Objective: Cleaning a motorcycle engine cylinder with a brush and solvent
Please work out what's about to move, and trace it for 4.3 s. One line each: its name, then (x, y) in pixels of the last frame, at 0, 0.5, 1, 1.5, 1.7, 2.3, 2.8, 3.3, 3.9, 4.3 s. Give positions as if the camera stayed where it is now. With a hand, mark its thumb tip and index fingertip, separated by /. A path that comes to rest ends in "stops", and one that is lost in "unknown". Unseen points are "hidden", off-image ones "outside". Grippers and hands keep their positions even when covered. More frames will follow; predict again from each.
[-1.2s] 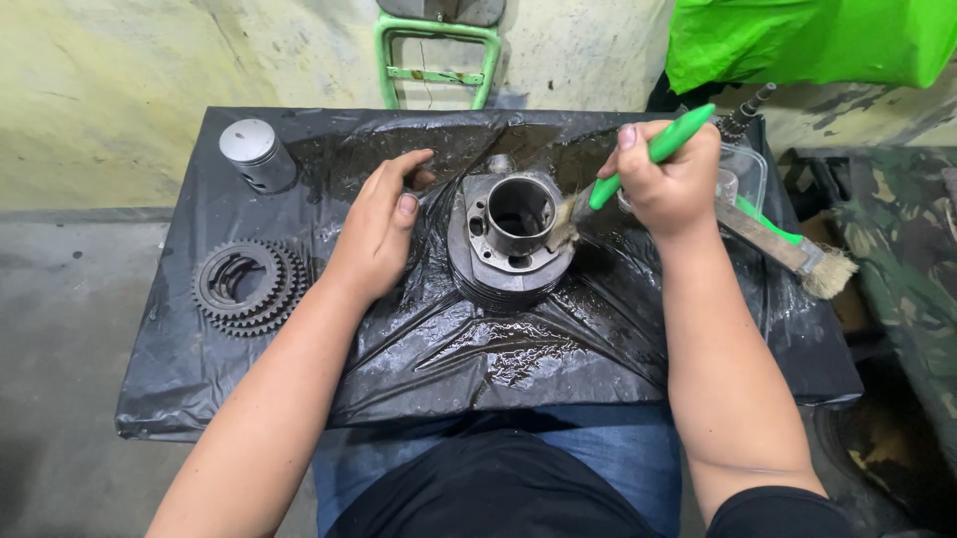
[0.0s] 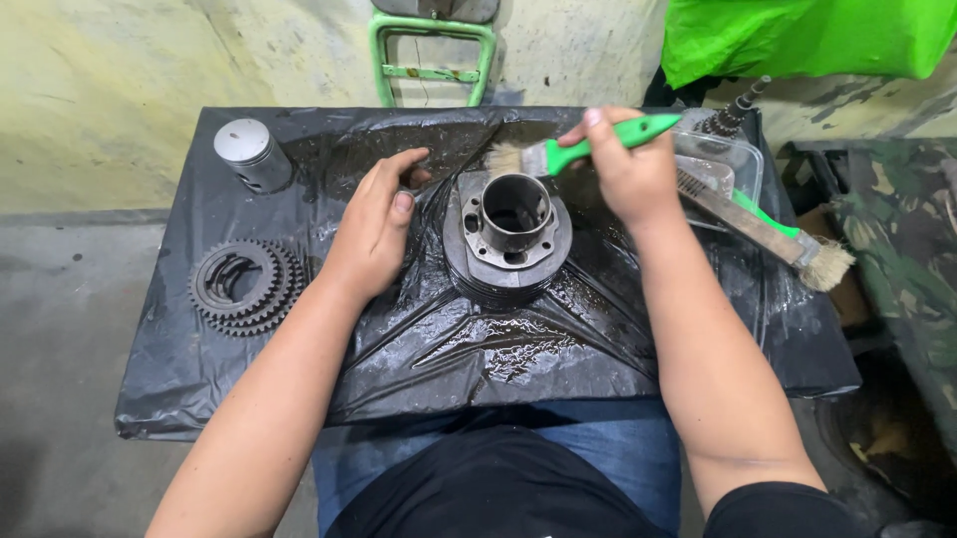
green-handled paintbrush: (583, 146) (608, 140) (629, 173) (597, 215) (557, 238) (593, 227) (570, 241) (545, 250) (461, 183) (450, 197)
right hand: (590, 111)/(570, 141) (616, 102)/(592, 133) (624, 123)/(618, 168) (585, 169)/(597, 214) (534, 208)/(550, 242) (575, 183)/(586, 232) (551, 204)/(561, 246) (516, 223)/(536, 257) (426, 152)/(471, 183) (407, 181)/(460, 197)

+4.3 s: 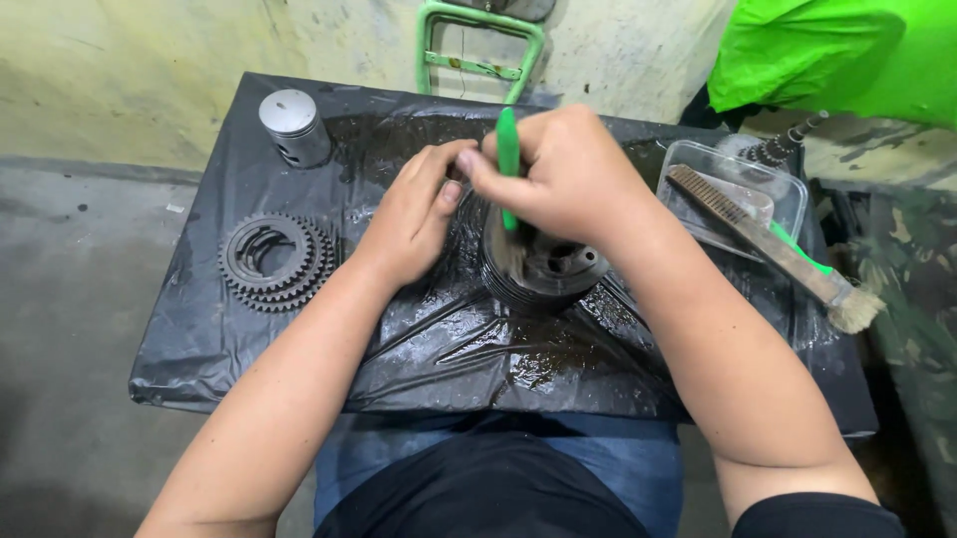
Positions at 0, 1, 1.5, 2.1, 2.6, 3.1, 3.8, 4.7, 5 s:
green-handled paintbrush: (508, 194) (492, 186) (483, 168) (536, 129) (552, 123) (563, 113) (626, 138) (693, 180) (694, 186)
right hand: (468, 173)/(518, 196) (462, 167)/(500, 184) (450, 143)/(495, 172) (516, 82)/(549, 127) (539, 69)/(574, 116) (543, 61)/(589, 113) (625, 96)/(614, 110) (717, 131)/(678, 170) (725, 138)/(685, 176)

